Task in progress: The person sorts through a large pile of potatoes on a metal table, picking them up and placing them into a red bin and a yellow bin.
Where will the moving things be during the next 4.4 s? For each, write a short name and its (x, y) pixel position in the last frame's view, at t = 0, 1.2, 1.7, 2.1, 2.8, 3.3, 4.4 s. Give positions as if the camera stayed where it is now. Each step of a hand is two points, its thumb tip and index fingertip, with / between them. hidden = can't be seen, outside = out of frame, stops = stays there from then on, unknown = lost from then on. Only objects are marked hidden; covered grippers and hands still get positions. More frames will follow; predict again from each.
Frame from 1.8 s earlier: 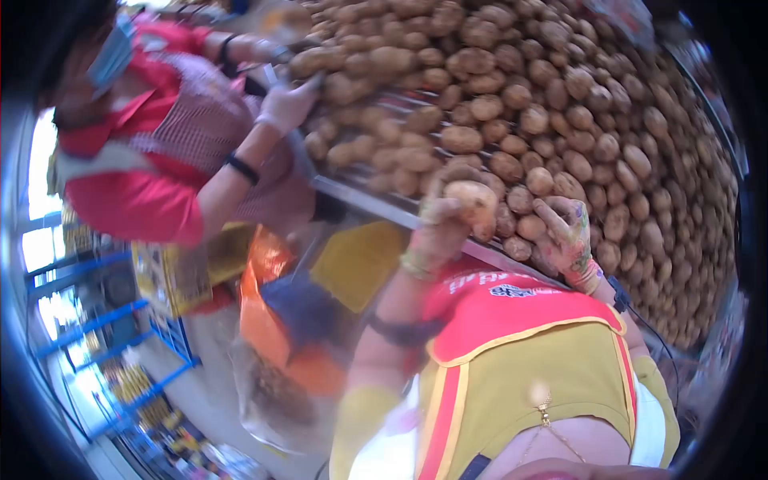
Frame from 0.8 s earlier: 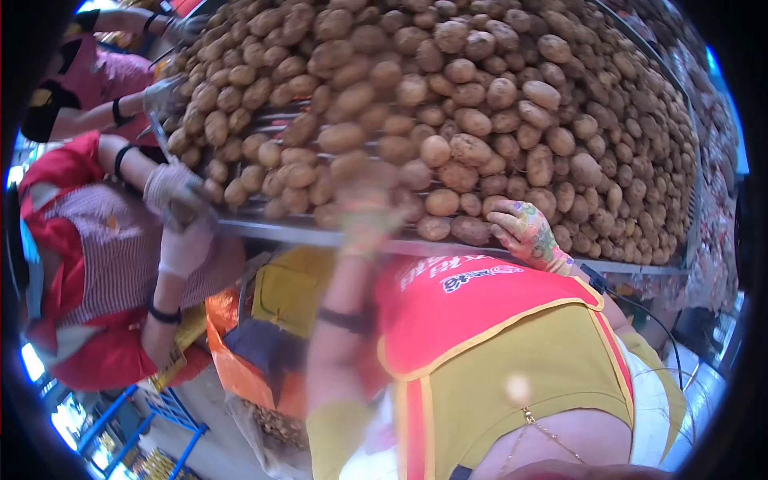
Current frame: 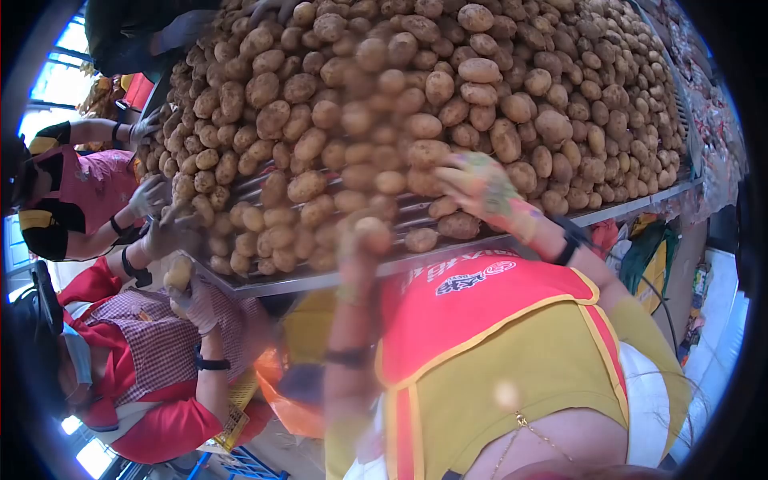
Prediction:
pair of round potatoes: (371, 235) (346, 226) hidden hidden hidden hidden hidden
left hand: (359, 225)/(370, 214) (315, 209)/(352, 211) (315, 337)/(319, 318) (387, 173)/(373, 146) (375, 204)/(347, 178) (418, 157)/(411, 132) (331, 85)/(329, 45)
right hand: (447, 191)/(443, 180) (470, 109)/(467, 75) (492, 108)/(490, 69) (499, 129)/(504, 90) (458, 155)/(460, 114) (446, 198)/(423, 179) (470, 70)/(468, 61)

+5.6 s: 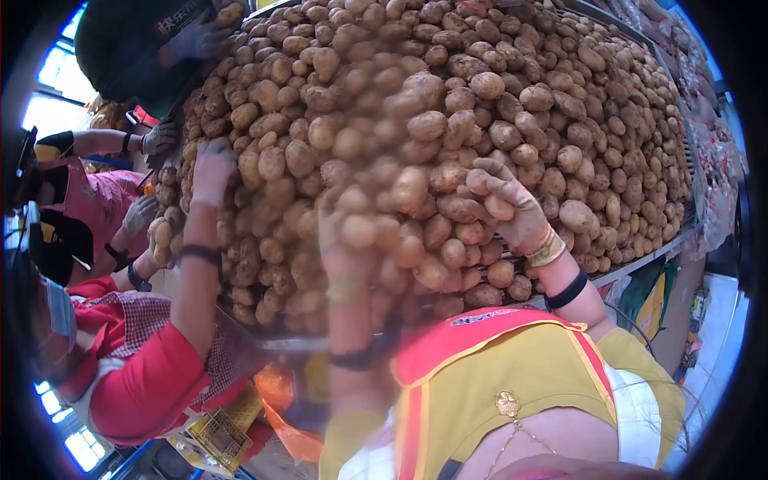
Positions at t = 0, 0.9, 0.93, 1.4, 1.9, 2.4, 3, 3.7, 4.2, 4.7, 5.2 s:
handful of small potatoes: (367, 226) (365, 309) (365, 309) (374, 342) (385, 415) (440, 433) hidden hidden hidden hidden hidden
left hand: (358, 205)/(353, 186) (366, 308)/(387, 289) (369, 305)/(387, 285) (336, 345)/(363, 322) (381, 419)/(385, 400) (432, 438)/(427, 431) (372, 374)/(355, 370) (450, 220)/(430, 189) (394, 222)/(391, 193) (409, 259)/(404, 250) (436, 215)/(420, 193)
right hand: (500, 181)/(477, 163) (389, 206)/(380, 192) (383, 210)/(374, 195) (384, 224)/(363, 211) (434, 432)/(416, 447) (449, 416)/(427, 431) (510, 293)/(494, 282) (522, 272)/(513, 253) (530, 274)/(528, 253) (532, 277)/(531, 255) (532, 258)/(531, 242)

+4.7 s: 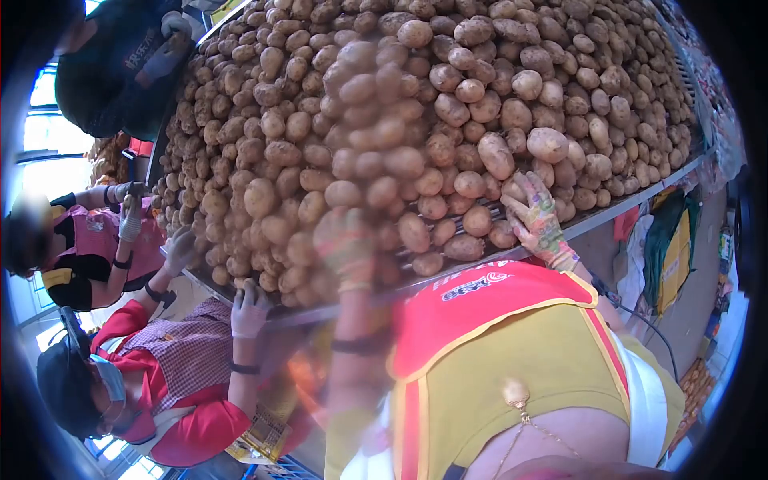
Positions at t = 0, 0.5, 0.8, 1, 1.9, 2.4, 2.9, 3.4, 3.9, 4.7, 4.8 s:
left hand: (366, 224)/(358, 216) (389, 176)/(371, 158) (403, 193)/(389, 180) (394, 195)/(385, 181) (375, 85)/(352, 76) (372, 130)/(360, 121) (350, 122)/(346, 115) (378, 107)/(383, 99) (389, 154)/(378, 124) (354, 183)/(353, 159) (370, 183)/(348, 160)
right hand: (514, 223)/(505, 198) (502, 202)/(495, 183) (371, 117)/(370, 73) (330, 145)/(311, 113) (457, 197)/(443, 179) (395, 73)/(399, 59) (398, 97)/(405, 96) (434, 149)/(436, 143) (369, 44)/(373, 39) (353, 181)/(330, 157) (345, 174)/(324, 153)

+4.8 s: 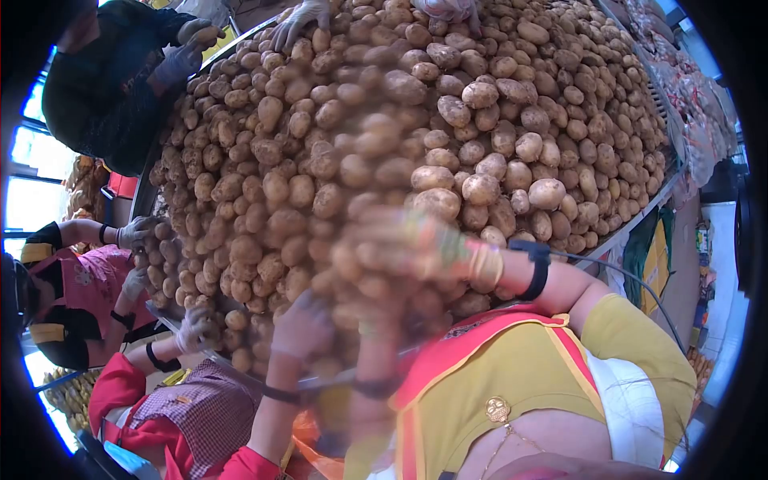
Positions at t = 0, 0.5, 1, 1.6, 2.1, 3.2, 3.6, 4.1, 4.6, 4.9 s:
handful of small potatoes: (366, 266) (375, 259) (382, 282) (434, 441) hidden hidden hidden hidden hidden hidden
pair of small brown potatoes: hidden hidden (448, 187) (433, 392) hidden hidden hidden hidden hidden hidden
left hand: (401, 263)/(375, 238) (362, 277)/(382, 248) (347, 292)/(373, 257) (419, 448)/(429, 447) (450, 436)/(451, 427) (400, 445)/(399, 445) (408, 384)/(395, 377) (474, 290)/(473, 260) (441, 291)/(438, 268) (394, 296)/(372, 274)
right hand: (382, 258)/(360, 236) (415, 175)/(398, 146) (462, 146)/(427, 165) (409, 396)/(416, 402) (444, 390)/(432, 392) (454, 316)/(444, 314) (522, 284)/(511, 272) (531, 258)/(553, 208) (453, 272)/(448, 238) (384, 260)/(379, 225)

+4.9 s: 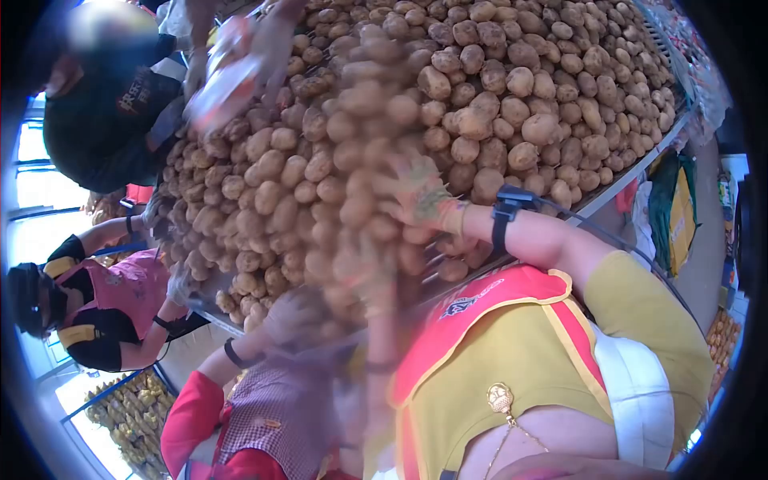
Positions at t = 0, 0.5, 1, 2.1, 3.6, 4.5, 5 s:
handful of brown potatoes: hidden hidden hidden hidden (331, 243) (489, 390) hidden
left hand: (401, 243)/(375, 222) (395, 224)/(386, 200) (335, 198)/(329, 179) (321, 186)/(309, 173) (372, 232)/(345, 216) (469, 399)/(468, 399) (401, 260)/(361, 253)
right hand: (387, 208)/(376, 174) (410, 206)/(411, 179) (435, 207)/(433, 179) (406, 192)/(402, 164) (341, 159)/(325, 146) (456, 207)/(434, 210) (473, 234)/(444, 212)

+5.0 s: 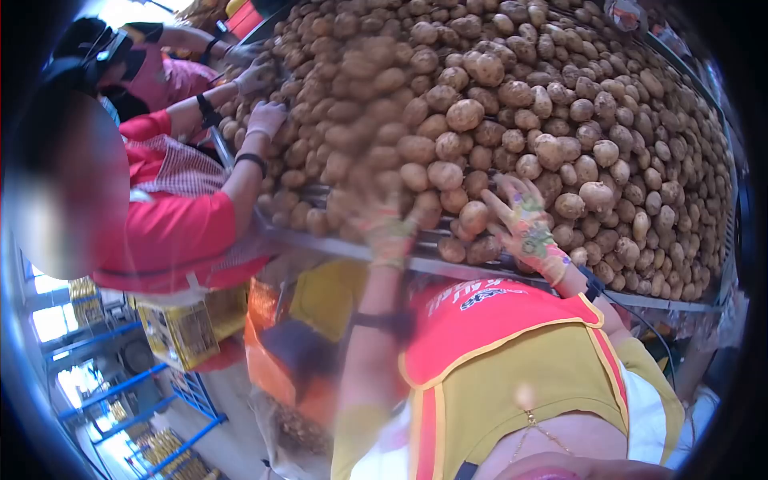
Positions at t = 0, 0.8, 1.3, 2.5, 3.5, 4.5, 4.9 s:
handful of small potatoes: hidden hidden hidden hidden hidden (364, 215) (381, 360)
left hand: (420, 209)/(393, 177) (372, 134)/(368, 107) (353, 197)/(344, 179) (347, 138)/(348, 135) (353, 181)/(353, 161) (362, 204)/(392, 187) (364, 366)/(367, 352)
right hand: (494, 231)/(486, 192) (382, 84)/(371, 62) (445, 211)/(429, 173) (434, 131)/(430, 124) (381, 138)/(384, 133) (378, 203)/(368, 193) (425, 229)/(416, 228)

